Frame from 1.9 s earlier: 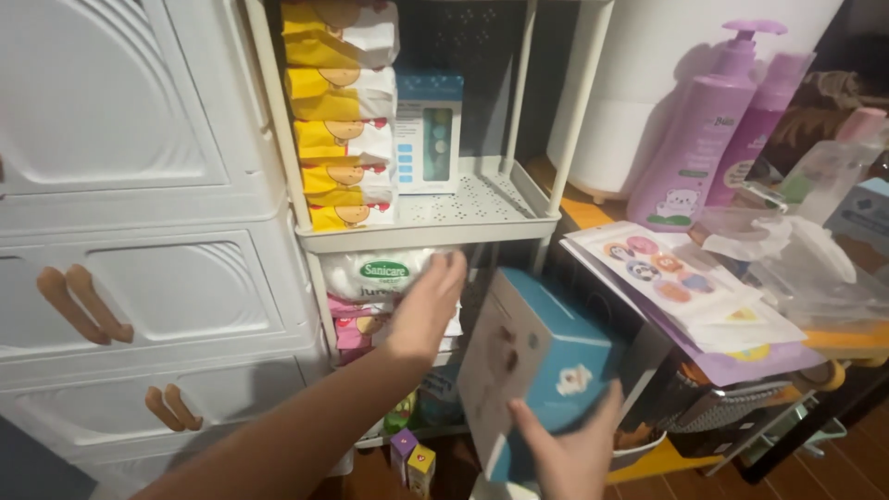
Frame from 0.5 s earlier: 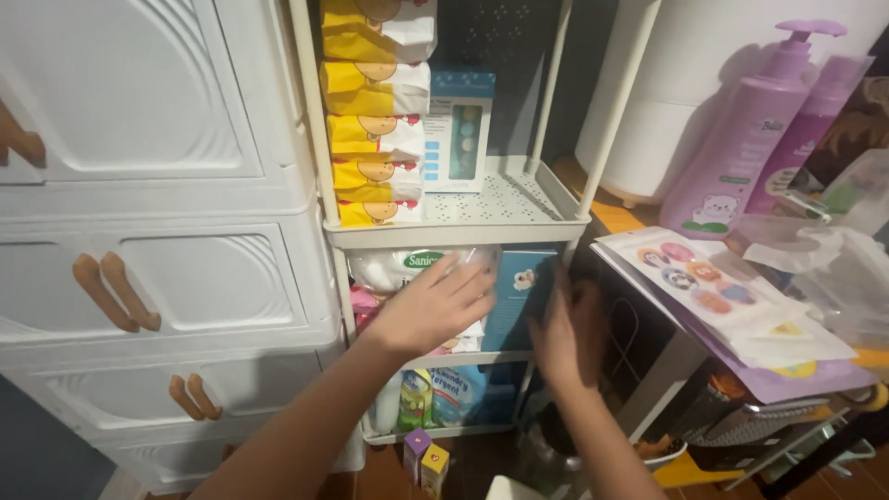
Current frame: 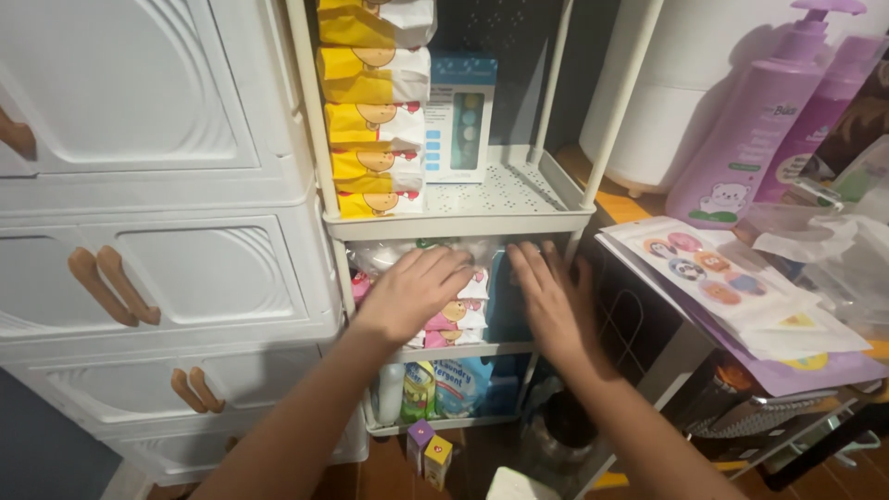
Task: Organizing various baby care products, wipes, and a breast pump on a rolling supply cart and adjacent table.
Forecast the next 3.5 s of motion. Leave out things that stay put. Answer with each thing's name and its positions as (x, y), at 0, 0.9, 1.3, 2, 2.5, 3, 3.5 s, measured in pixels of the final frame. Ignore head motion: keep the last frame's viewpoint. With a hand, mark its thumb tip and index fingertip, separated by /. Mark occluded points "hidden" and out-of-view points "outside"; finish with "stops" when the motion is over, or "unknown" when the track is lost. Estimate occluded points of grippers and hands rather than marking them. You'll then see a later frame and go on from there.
teal breast pump box: (506, 297) (507, 288) (494, 285) (518, 292) (512, 290) (512, 286) (523, 287)
Sanicare cotton ball bag: (403, 257) (421, 257) (403, 255) (418, 255) stops
left hand: (442, 292)/(464, 267) (422, 292)/(449, 261) (446, 288)/(464, 246) (499, 372)/(489, 341) (506, 372)/(497, 341) (523, 341)/(479, 292) (420, 341)/(410, 327)
right hand: (524, 301)/(515, 249) (492, 289)/(531, 233) (488, 304)/(506, 242) (556, 296)/(565, 257) (541, 293)/(540, 247) (548, 285)/(530, 242) (493, 311)/(488, 283)

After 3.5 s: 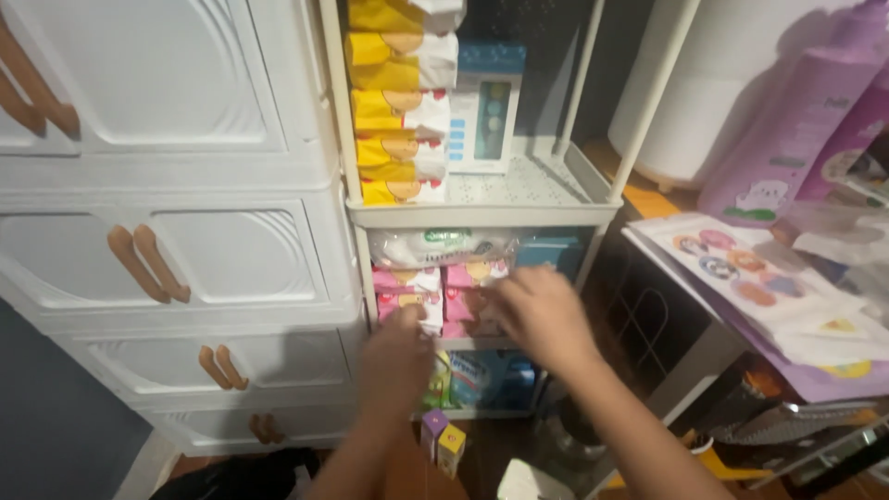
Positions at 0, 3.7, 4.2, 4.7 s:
left hand: (437, 334)/(427, 319) (481, 298)/(482, 252) (466, 274)/(461, 238) (458, 274)/(456, 230)

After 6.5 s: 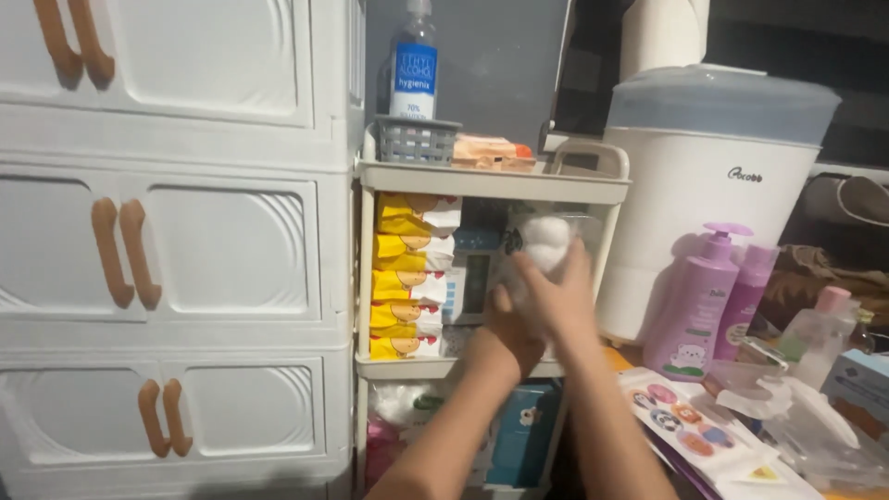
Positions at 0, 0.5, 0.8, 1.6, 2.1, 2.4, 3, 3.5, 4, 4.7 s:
Sanicare jumbo cotton ball bag: (545, 264) (540, 280) (544, 295) (538, 281) (551, 286) (548, 274) (568, 281) stops
bunch of sticker patch packets: (688, 428) (688, 428) (688, 428) (688, 428) (688, 428) (688, 428) (734, 450) (691, 430) (713, 477) (743, 386)
left hand: (547, 326)/(497, 275) (542, 348)/(510, 283) (543, 332)/(500, 275) (485, 311)/(439, 299) (505, 321)/(478, 309) (538, 335)/(512, 286) (648, 397)/(641, 398) (618, 403)/(594, 379) (671, 489)/(629, 418) (677, 394)/(653, 353)
right hand: (524, 259)/(588, 230) (544, 251)/(563, 226) (558, 262)/(549, 247) (574, 280)/(575, 257) (547, 490)/(517, 454) unknown

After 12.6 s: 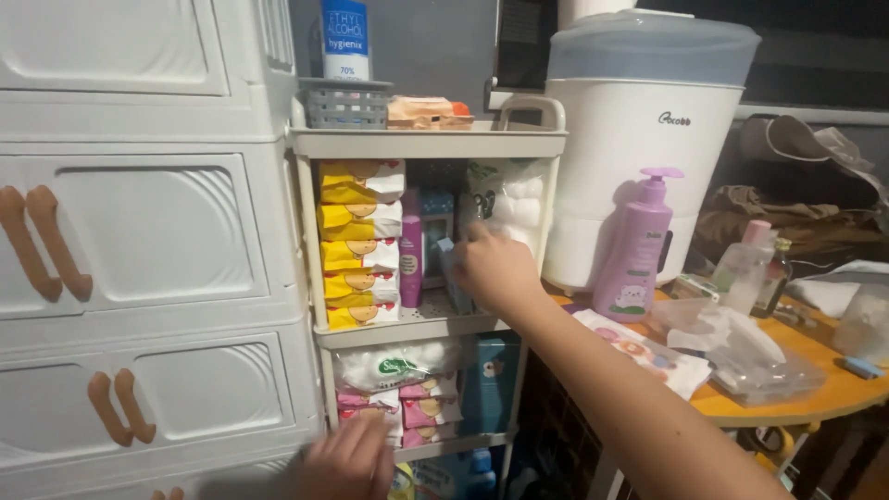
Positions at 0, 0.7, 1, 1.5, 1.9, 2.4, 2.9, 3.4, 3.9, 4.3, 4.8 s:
teal breast pump box: (488, 383) (478, 388) (479, 391) (479, 395) (477, 393) (478, 394) (488, 387) (496, 355) stops
left hand: outside/(397, 474) (425, 428)/(427, 391) (432, 399)/(427, 352) (422, 441)/(436, 413) (482, 471)/(452, 423) (492, 463)/(447, 430) (456, 464)/(453, 442) (387, 403)/(386, 357) (378, 394)/(378, 362) (397, 382)/(353, 352) (370, 394)/(372, 363)
right hand: (457, 269)/(467, 262) (492, 369)/(503, 337) (503, 364)/(485, 346) (490, 368)/(486, 349) (499, 364)/(487, 337) (505, 352)/(481, 336) (518, 370)/(504, 337) (449, 381)/(453, 353) (453, 391)/(463, 360) (437, 376)/(460, 345) (463, 368)/(474, 338)

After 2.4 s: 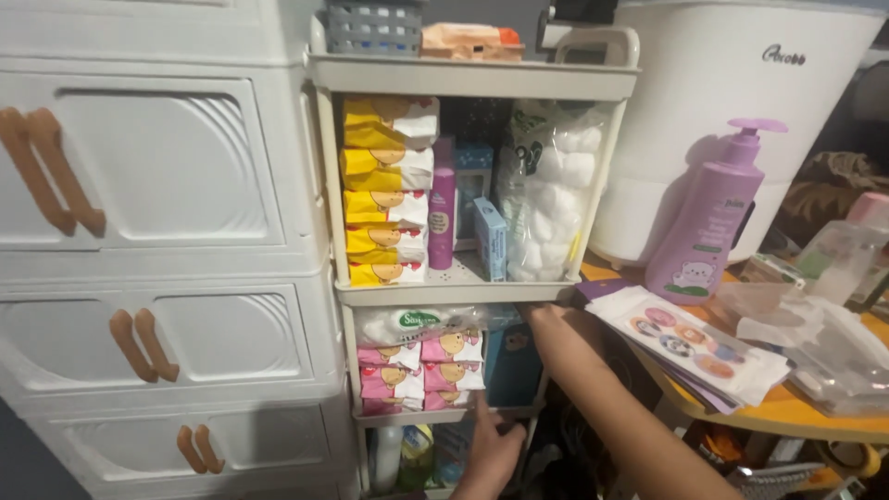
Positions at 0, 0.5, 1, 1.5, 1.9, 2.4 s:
teal breast pump box: (511, 361) (523, 357) (538, 326) stops
Sanicare cotton ball bag: (418, 324) (418, 324) (431, 312) (437, 320) (434, 316) (429, 313)
left hand: (517, 427)/(474, 389) (480, 425)/(480, 403) (415, 360)/(417, 313) (406, 351)/(408, 318) (426, 339)/(383, 305) (398, 351)/(402, 319)
right hand: (543, 320)/(518, 300) (555, 339)/(543, 304) (480, 343)/(487, 315) (484, 354)/(497, 323) (468, 337)/(495, 308) (497, 332)/(511, 302)

